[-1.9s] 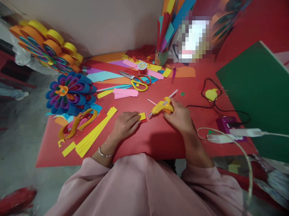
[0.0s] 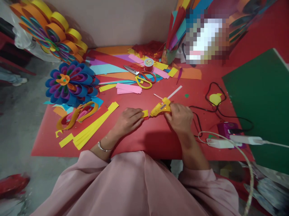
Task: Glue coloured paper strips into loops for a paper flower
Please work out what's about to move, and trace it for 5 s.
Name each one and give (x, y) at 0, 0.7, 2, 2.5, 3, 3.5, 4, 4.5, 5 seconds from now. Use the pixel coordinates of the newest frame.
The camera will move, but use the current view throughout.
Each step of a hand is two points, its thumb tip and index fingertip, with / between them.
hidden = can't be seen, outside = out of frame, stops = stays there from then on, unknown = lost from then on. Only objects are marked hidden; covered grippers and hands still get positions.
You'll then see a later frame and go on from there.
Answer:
yellow hot glue gun: (161, 107) (161, 105) (165, 106) (168, 100) stops
right hand: (166, 110)/(168, 107) (166, 108)/(168, 105) (169, 109)/(172, 103) (169, 105)/(178, 94) (154, 116)/(152, 113) (150, 119)/(148, 111) (149, 119)/(147, 112) (152, 120)/(149, 112) (153, 121)/(148, 117)

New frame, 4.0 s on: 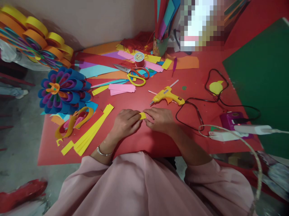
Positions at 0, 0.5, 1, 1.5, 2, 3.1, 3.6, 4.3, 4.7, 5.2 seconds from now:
right hand: (146, 118)/(144, 111) (149, 118)/(145, 110) (150, 119)/(145, 116) (150, 120)/(145, 116) (150, 119)/(145, 116) (151, 121)/(146, 117) (151, 120)/(145, 117) (153, 122)/(146, 119) (148, 117)/(147, 119) (144, 119)/(148, 119)

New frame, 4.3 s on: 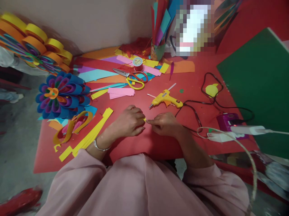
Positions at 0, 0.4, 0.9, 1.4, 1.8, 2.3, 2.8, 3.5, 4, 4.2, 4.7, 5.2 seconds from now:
right hand: (153, 125)/(146, 122) (147, 121)/(146, 122) (144, 123)/(147, 122) (143, 122)/(148, 122) (144, 124)/(145, 124) (144, 121)/(146, 121) (144, 120)/(147, 120) (144, 119)/(147, 121) (145, 119)/(145, 122) (145, 119)/(147, 121) (145, 123)/(145, 123) (146, 117)/(150, 122)

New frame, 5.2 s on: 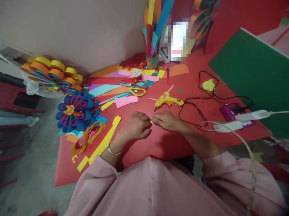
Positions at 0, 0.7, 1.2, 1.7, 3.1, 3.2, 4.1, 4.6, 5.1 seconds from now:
right hand: (152, 119)/(156, 124) (158, 124)/(152, 124) unknown

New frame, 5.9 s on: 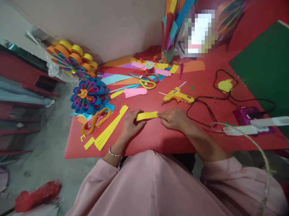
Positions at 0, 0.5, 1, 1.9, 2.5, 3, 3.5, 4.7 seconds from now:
yellow looped paper petal: (147, 116) (146, 116) (144, 117) (144, 116) (142, 114) (148, 114) (148, 115) (90, 127)
left hand: (145, 121)/(142, 109) (146, 120)/(142, 111) (145, 120)/(142, 111) (140, 115)/(138, 111) (146, 117)/(141, 108) (151, 114)/(150, 108) (150, 115)/(148, 109) (114, 124)/(114, 124)
right hand: (162, 118)/(157, 115) (162, 117)/(157, 115) (162, 117)/(157, 114) (163, 115)/(156, 114) (160, 112)/(160, 114) (163, 111)/(158, 110) (161, 110)/(168, 118) (122, 112)/(123, 104)

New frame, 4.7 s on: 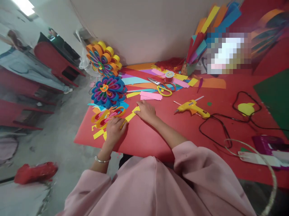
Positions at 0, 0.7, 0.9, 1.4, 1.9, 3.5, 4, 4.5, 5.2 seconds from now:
long yellow paper strip: (130, 117) (148, 127) (159, 123) (163, 123) stops
red paper strip: hidden hidden hidden (127, 112) (127, 114) (159, 121) (159, 121) (159, 121) (154, 119)
short pink paper strip: hidden hidden hidden hidden hidden hidden (149, 96) (156, 106) (168, 123)
left hand: (126, 122)/(125, 121) (133, 119)/(134, 119) (129, 115)/(128, 117) (127, 120)/(126, 118) (126, 124)/(126, 120) (151, 115)/(151, 115) (156, 125)/(157, 124) (156, 124)/(156, 123) (153, 123)/(152, 112)
right hand: (135, 112)/(137, 105) (163, 120)/(160, 118) (181, 124)/(179, 119) (133, 109)/(131, 109) (129, 110)/(130, 109) unknown

